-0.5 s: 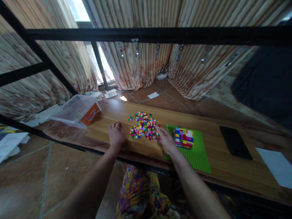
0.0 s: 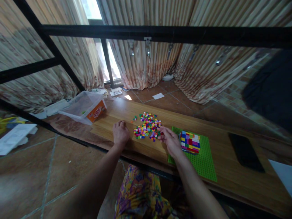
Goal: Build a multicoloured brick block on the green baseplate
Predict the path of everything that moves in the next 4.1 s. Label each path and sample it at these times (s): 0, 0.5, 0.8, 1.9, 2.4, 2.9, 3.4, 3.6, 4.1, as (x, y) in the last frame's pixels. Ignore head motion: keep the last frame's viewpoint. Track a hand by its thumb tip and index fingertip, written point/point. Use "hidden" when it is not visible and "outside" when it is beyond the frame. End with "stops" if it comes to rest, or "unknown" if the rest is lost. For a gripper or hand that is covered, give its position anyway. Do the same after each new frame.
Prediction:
small yellow brick: hidden hidden (156, 136) (190, 135) (189, 135) hidden hidden hidden hidden
right hand: (163, 129)/(160, 128) (146, 135)/(144, 134) (153, 135)/(151, 135) (192, 136)/(188, 137) (195, 141)/(187, 136) (207, 141)/(202, 136) (163, 146)/(158, 142) (159, 139)/(154, 136) (152, 136)/(150, 136)

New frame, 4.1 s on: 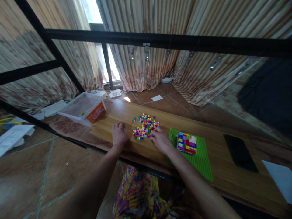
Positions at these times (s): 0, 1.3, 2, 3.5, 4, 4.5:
small purple brick: hidden (157, 141) (167, 153) (186, 145) (186, 137) (188, 137)
left hand: (124, 127)/(126, 124) (136, 133)/(136, 129) (170, 155)/(168, 155) (179, 151)/(182, 145) (178, 146)/(184, 139) (183, 146)/(187, 139)
right hand: (151, 137)/(149, 137) (158, 143)/(155, 141) (169, 154)/(167, 154) (189, 146)/(185, 146) (190, 138)/(186, 139) (192, 138)/(188, 137)

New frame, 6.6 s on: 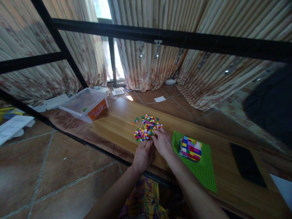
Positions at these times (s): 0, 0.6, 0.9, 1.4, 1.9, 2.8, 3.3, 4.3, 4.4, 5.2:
small dark green brick: (152, 133) (166, 139) (201, 147) (196, 144) hidden hidden hidden hidden hidden hidden
left hand: (152, 148)/(155, 145) (152, 147)/(155, 146) (152, 146)/(155, 145) (152, 146)/(154, 144) (152, 147)/(155, 144) (152, 147)/(155, 144) (152, 147)/(155, 144) (134, 143)/(136, 139) (135, 143)/(137, 137) (139, 144)/(141, 137)
right hand: (154, 136)/(152, 133) (166, 141)/(164, 138) (201, 149)/(199, 146) (196, 145)/(193, 142) (204, 142)/(204, 139) (191, 140)/(190, 139) (192, 140)/(190, 140) (184, 149)/(187, 137) (169, 143)/(167, 137) (149, 141)/(146, 140)

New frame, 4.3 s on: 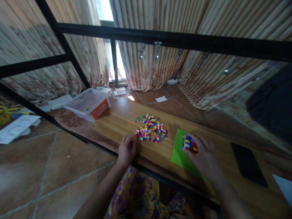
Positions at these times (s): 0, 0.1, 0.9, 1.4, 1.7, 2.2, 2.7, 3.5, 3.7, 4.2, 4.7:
small lime green brick: hidden hidden (143, 140) (145, 140) (158, 144) (184, 152) (207, 144) (202, 140) (202, 140) (202, 142) (201, 138)
left hand: (135, 142)/(137, 137) (136, 142)/(137, 135) (139, 143)/(142, 136) (141, 140)/(143, 138) (151, 142)/(151, 148) (154, 142)/(154, 148) (146, 137)/(144, 136) stops
right hand: (184, 147)/(187, 136) (169, 142)/(167, 136) (149, 140)/(147, 139) (146, 142)/(144, 140) (153, 146)/(150, 146) (185, 155)/(184, 151) (207, 145)/(204, 143) (202, 143)/(202, 140) (203, 144)/(202, 142) (202, 144)/(201, 144) (204, 139)/(204, 137)

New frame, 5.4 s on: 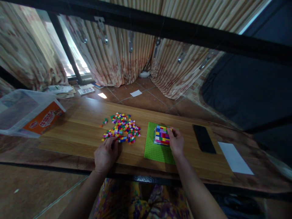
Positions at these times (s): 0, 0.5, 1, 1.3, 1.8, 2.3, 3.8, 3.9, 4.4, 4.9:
small light pink brick: hidden hidden hidden hidden (132, 153) (149, 166) (169, 131) (169, 131) (168, 129) hidden
left hand: (117, 142)/(116, 140) (116, 142)/(115, 139) (116, 143)/(117, 140) (116, 143)/(117, 139) (129, 153)/(130, 157) (149, 163)/(144, 174) (137, 151)/(137, 155) stops
right hand: (169, 129)/(168, 129) (182, 130)/(177, 130) (137, 145)/(132, 142) (134, 139)/(130, 139) (135, 154)/(131, 155) (150, 167)/(146, 170) (170, 132)/(170, 132) (170, 132)/(171, 132) (169, 131)/(169, 127) (173, 130)/(175, 126)

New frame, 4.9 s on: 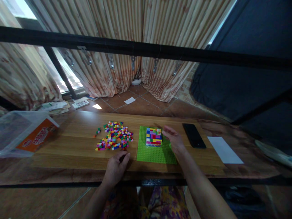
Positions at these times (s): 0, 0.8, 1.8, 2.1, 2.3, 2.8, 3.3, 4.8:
left hand: (130, 155)/(130, 158) (153, 161)/(152, 164) (141, 160)/(143, 161) (141, 160)/(143, 161) (141, 161)/(143, 162) (141, 161)/(143, 161) (141, 161)/(143, 162) (111, 150)/(115, 147)
right hand: (162, 131)/(164, 127) (153, 163)/(147, 160) (162, 134)/(160, 133) (162, 134)/(160, 132) (162, 133)/(160, 132) (160, 130)/(159, 130) (163, 129)/(160, 130) (118, 150)/(116, 148)

